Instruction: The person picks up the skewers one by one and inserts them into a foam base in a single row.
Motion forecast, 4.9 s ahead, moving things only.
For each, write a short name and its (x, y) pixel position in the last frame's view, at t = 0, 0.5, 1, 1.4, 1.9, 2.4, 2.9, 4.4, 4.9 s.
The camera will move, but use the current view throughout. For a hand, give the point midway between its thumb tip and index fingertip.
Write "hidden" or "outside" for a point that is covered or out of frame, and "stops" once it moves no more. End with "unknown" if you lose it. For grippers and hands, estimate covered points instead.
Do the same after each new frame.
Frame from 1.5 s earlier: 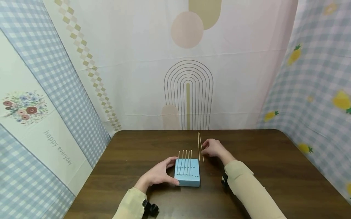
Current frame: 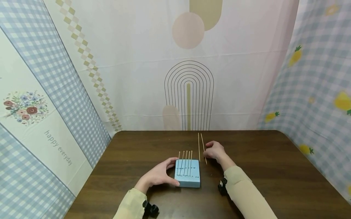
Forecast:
thin wooden skewer: (204, 149) (212, 144) (206, 151) (204, 149) (199, 149) (196, 154) (195, 155) (193, 162) (193, 162)
right hand: (206, 150) (210, 146) (205, 151) (202, 153) (198, 155) (195, 159) (194, 161) (194, 168) (193, 170)

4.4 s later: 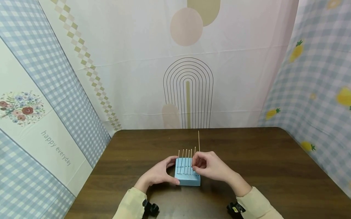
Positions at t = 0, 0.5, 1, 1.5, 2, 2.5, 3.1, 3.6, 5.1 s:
thin wooden skewer: (199, 145) (199, 145) (199, 145) (199, 145) (199, 145) (199, 145) (199, 145) (199, 145) (208, 147)
right hand: (194, 167) (193, 168) (194, 169) (193, 170) (194, 170) (194, 172) (197, 170) (204, 151) (209, 148)

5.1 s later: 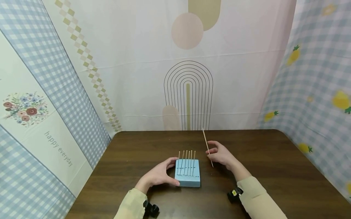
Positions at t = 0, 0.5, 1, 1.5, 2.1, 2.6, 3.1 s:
thin wooden skewer: (208, 148) (210, 152) (205, 154) (204, 153) (201, 158) (200, 162) (199, 163)
right hand: (209, 149) (209, 153) (203, 156) (202, 158) (200, 164) (199, 170) (199, 173)

